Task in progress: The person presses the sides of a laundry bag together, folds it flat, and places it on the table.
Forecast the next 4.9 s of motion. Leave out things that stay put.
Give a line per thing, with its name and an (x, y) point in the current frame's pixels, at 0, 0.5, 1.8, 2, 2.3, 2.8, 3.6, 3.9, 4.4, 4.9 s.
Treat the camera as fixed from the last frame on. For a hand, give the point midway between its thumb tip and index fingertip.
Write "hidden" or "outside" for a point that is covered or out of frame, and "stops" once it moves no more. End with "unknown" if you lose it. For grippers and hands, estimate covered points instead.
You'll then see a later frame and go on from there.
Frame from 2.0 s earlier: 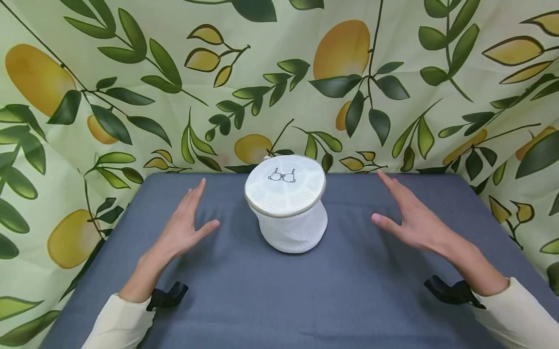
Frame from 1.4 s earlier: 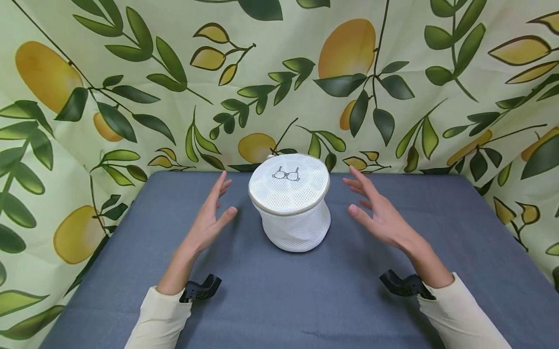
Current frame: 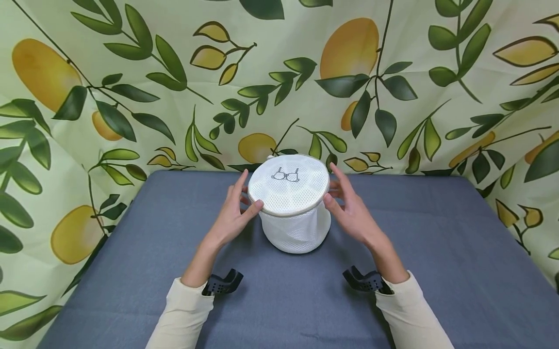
white round mesh laundry bag: (291, 202) (292, 202) (294, 208) stops
left hand: (257, 185) (262, 186) (276, 195) (277, 196) (279, 197) (280, 200) (282, 201) (282, 202) (271, 193) (290, 158)
right hand: (329, 179) (326, 184) (315, 195) (314, 197) (313, 197) (312, 198) (313, 198) (313, 199) (325, 210) (329, 253)

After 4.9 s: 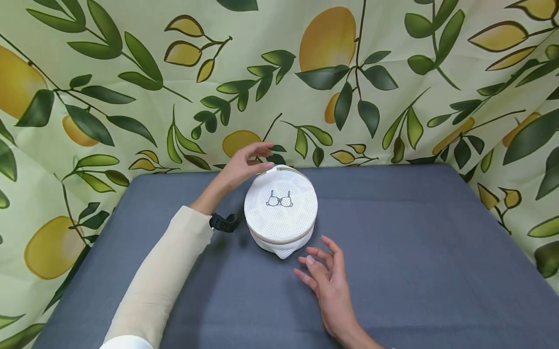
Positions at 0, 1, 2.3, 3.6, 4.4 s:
white round mesh laundry bag: (280, 209) (282, 210) (283, 218) (284, 222) (282, 223)
left hand: (275, 154) (292, 174) (290, 194) (291, 205) (279, 197)
right hand: (317, 248) (302, 239) (295, 220) (294, 221) (302, 232)

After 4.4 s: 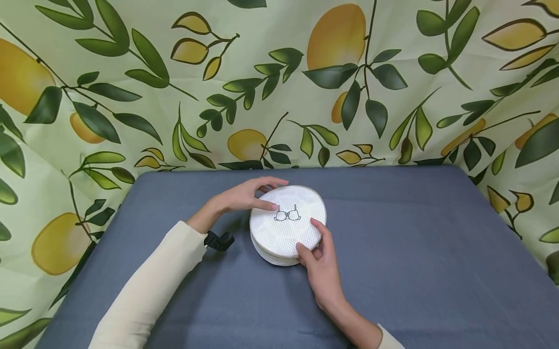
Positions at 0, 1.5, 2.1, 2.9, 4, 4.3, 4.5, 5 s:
left hand: (285, 197) (285, 226) (283, 231) (282, 232) (285, 226) (279, 199) (292, 203) (303, 210)
right hand: (307, 233) (298, 218) (294, 221) (291, 224) (290, 220) (288, 230) (279, 268) (276, 280)

